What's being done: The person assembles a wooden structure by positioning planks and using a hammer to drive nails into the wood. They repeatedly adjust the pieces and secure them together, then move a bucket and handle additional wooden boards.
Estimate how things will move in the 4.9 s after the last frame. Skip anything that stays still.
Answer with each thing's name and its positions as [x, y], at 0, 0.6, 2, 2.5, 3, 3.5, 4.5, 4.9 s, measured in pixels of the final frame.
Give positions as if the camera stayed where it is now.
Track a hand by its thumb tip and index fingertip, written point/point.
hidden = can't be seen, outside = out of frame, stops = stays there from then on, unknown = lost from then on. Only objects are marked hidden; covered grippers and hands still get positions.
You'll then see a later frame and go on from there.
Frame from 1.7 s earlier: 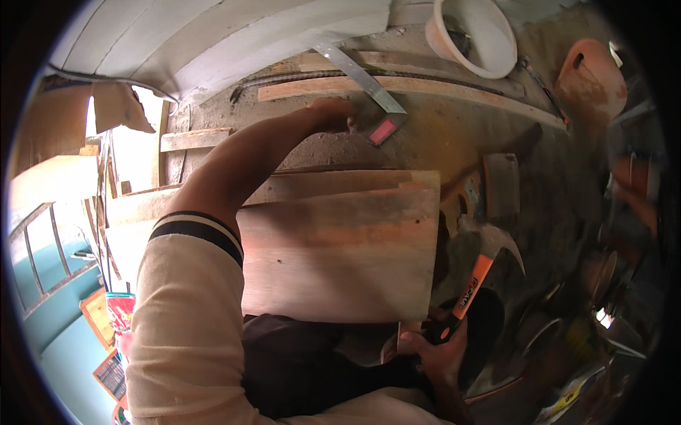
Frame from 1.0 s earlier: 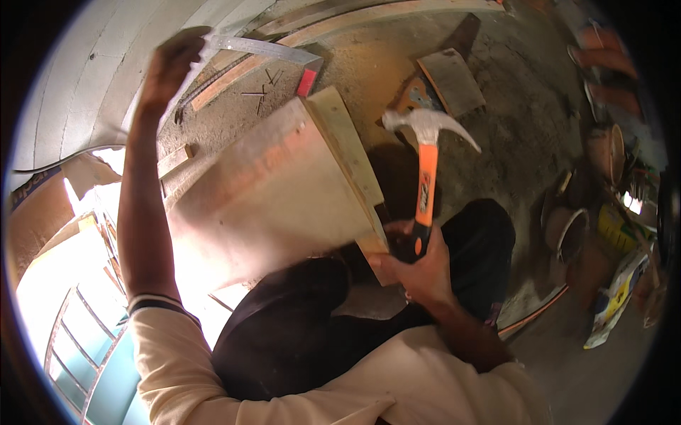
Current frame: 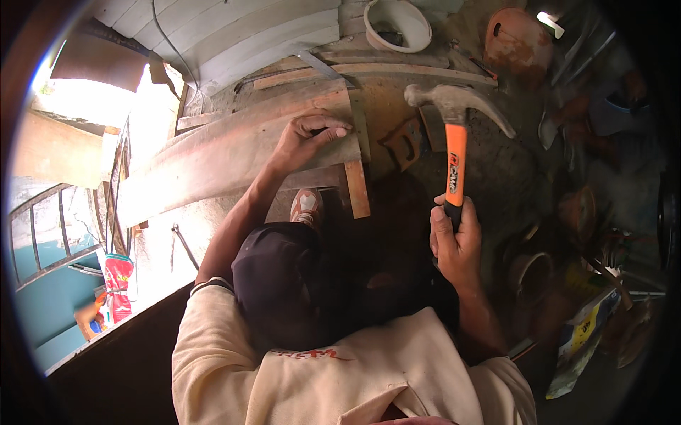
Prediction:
claw hammer with orange and black handle: [455, 159] [408, 151] hidden hidden [602, 242] [395, 152] [456, 215] [456, 213]
left hand: [342, 134]/[345, 129] [347, 138]/[349, 134] [327, 113]/[328, 89] [325, 113]/[327, 89] [325, 111]/[327, 87] [322, 110]/[323, 86] [327, 140]/[346, 118] [327, 150]/[345, 133]
right hand: [438, 208]/[435, 203] [419, 200]/[425, 183] [551, 205]/[525, 194] [556, 207]/[532, 204] [525, 202]/[508, 195] [414, 167]/[431, 170] [461, 242]/[470, 238] [460, 238]/[470, 233]

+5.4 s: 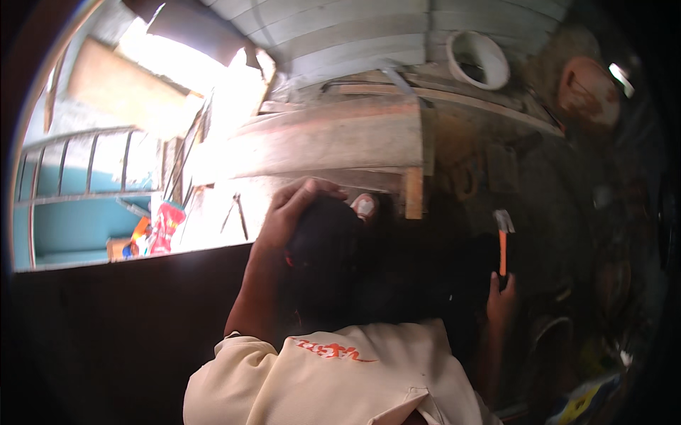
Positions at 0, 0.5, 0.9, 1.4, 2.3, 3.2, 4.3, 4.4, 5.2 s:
claw hammer with orange and black handle: [503, 252] [500, 244] [495, 248] [482, 290] [462, 219] [325, 207] [324, 193] stops
bunch of metal nails: hidden hidden hidden [386, 109] [386, 109] [386, 109] [383, 122] [392, 115] [409, 115]
left hand: [314, 182]/[332, 184] [338, 236]/[323, 205] [324, 227]/[324, 214] [324, 188]/[321, 172] [346, 229]/[338, 229] [334, 196]/[349, 202] [333, 178]/[351, 189] stops
right hand: [494, 274]/[506, 272] [488, 269]/[494, 271] [480, 273]/[488, 279] [451, 303]/[470, 313] [432, 244]/[433, 249] [405, 105]/[405, 105] [385, 121]/[386, 119] [394, 115]/[393, 112] [413, 113]/[412, 113]

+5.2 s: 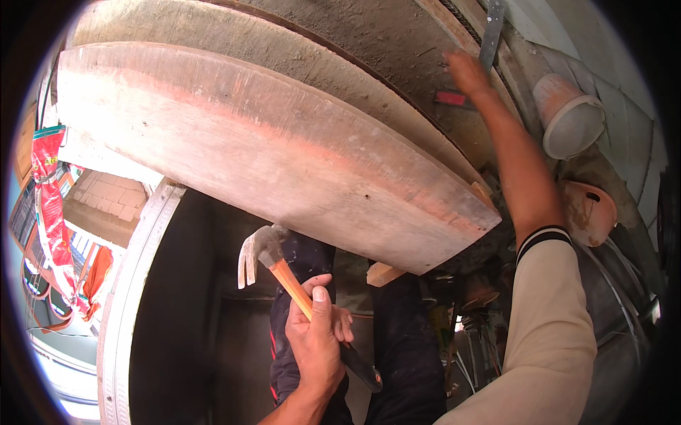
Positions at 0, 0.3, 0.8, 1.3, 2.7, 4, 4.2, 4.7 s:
claw hammer with orange and black handle: [295, 291] [294, 290] [296, 290] [297, 290] [321, 273] [133, 288] [88, 277] [71, 241]
white plastic bucket: [568, 118] [568, 118] [568, 118] [568, 118] [555, 117] [110, 189] [49, 185] [54, 203]
bunch of metal nails: [445, 64] [445, 66] [425, 50] [446, 66] hidden hidden hidden hidden
left hand: [315, 284]/[330, 280] [317, 285]/[329, 278] [318, 286]/[332, 280] [320, 287]/[333, 280] [338, 268]/[344, 268] [139, 267]/[137, 281] [78, 249]/[87, 264] [55, 213]/[64, 208]
right hand: [451, 61]/[448, 57] [449, 70]/[450, 64] [428, 53]/[428, 45] [445, 67]/[445, 63] [535, 134]/[536, 136] [324, 162]/[353, 92] [320, 158]/[357, 82] [330, 173]/[372, 95]

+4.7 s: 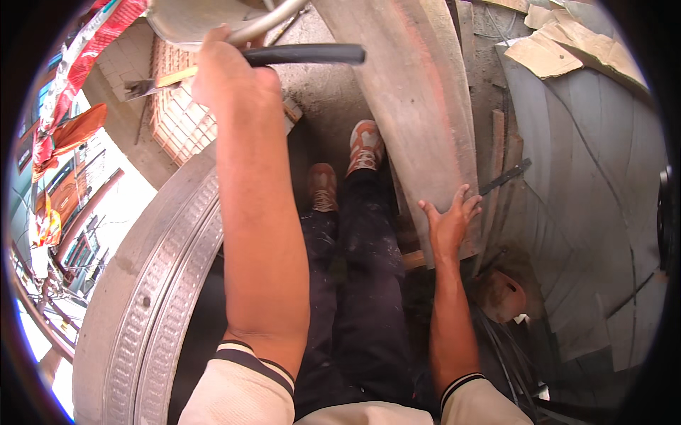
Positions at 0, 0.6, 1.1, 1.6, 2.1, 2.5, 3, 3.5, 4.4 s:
claw hammer with orange and black handle: [191, 72] [148, 103] [149, 118] [174, 152] [180, 161] [160, 183] [30, 162] hidden hidden
white plastic bucket: [218, 16] [145, 22] [149, 50] [158, 96] [158, 110] [150, 136] [71, 126] hidden hidden
left hand: [219, 27]/[222, 35] [149, 58]/[159, 67] [155, 88]/[159, 97] [174, 126]/[180, 130] [176, 136]/[182, 139] [165, 159]/[171, 163] [58, 140]/[69, 146] unknown
right hand: [423, 203]/[468, 186] [359, 7]/outside [358, 26]/outside [370, 33]/outside [384, 29]/outside [356, 9]/[390, 2] unknown

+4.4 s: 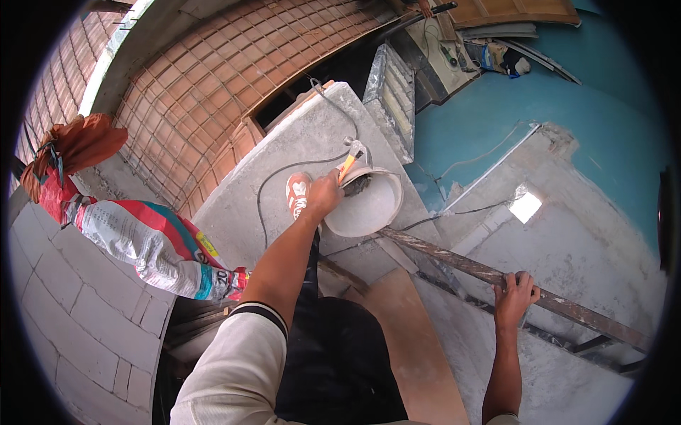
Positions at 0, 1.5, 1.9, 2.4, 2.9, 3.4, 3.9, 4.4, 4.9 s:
claw hammer with orange and black handle: [345, 170] [344, 195] stops
white plastic bucket: [363, 201] [349, 192] stops
red-streaked wooden board with batten: [197, 342] [197, 342] [197, 342] [197, 342] [197, 342] [210, 348] [217, 369] [221, 411] [264, 403]
left hand: [338, 192]/[335, 177] [325, 222]/[324, 214] [327, 284]/[313, 266] [308, 317]/[309, 307] [284, 344]/[291, 334] [241, 326]/[243, 307] [244, 354]/[242, 342] [268, 409]/[268, 401] [345, 416]/[343, 404]
right hand: [497, 290]/[507, 280] [497, 289]/[508, 279] [499, 279]/[510, 269] [505, 266]/[516, 253] [511, 261]/[522, 250] [460, 275]/[467, 266] [415, 279]/[418, 268] [395, 247]/[395, 241] [264, 379]/[275, 363]

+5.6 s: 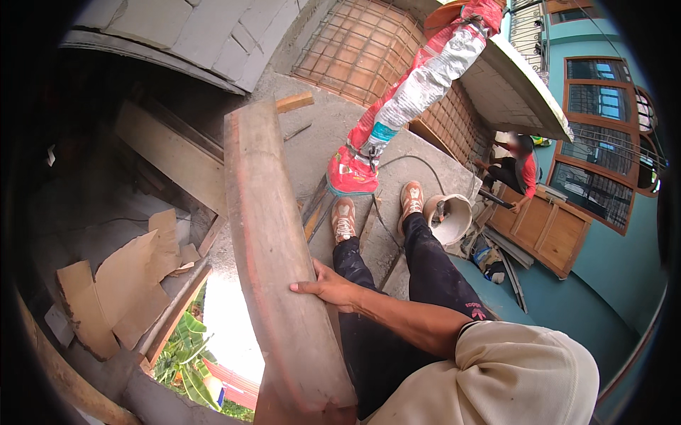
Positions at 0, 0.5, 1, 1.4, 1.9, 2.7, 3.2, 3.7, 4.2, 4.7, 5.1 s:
red-streaked wooden board with batten: [275, 260] [301, 159] [333, 93] [334, 103] stops
plain tan wooden board with battens: [172, 157] [172, 157] [172, 157] [172, 157] [172, 157] [159, 180] [164, 213] [157, 218] [194, 257] [269, 173] [302, 72]
left hand: [326, 389]/[321, 373] [301, 263]/[286, 244] [330, 124]/[326, 122] [262, 175]/[276, 180] [245, 171]/[258, 173] [205, 206]/[213, 197] [217, 258]/[229, 249] [227, 241]/[231, 250] [310, 362]/[307, 362] [319, 314]/[305, 310] [309, 120]/[292, 131]
right hand: [290, 286]/[291, 261] [334, 148]/[326, 148] [400, 253]/[396, 251] [397, 248]/[395, 247] [379, 262]/[381, 259] [218, 184]/[226, 179] [216, 223]/[229, 219] [174, 236]/[181, 227] [243, 343]/[243, 330] [274, 262]/[270, 249] [342, 140]/[336, 135]

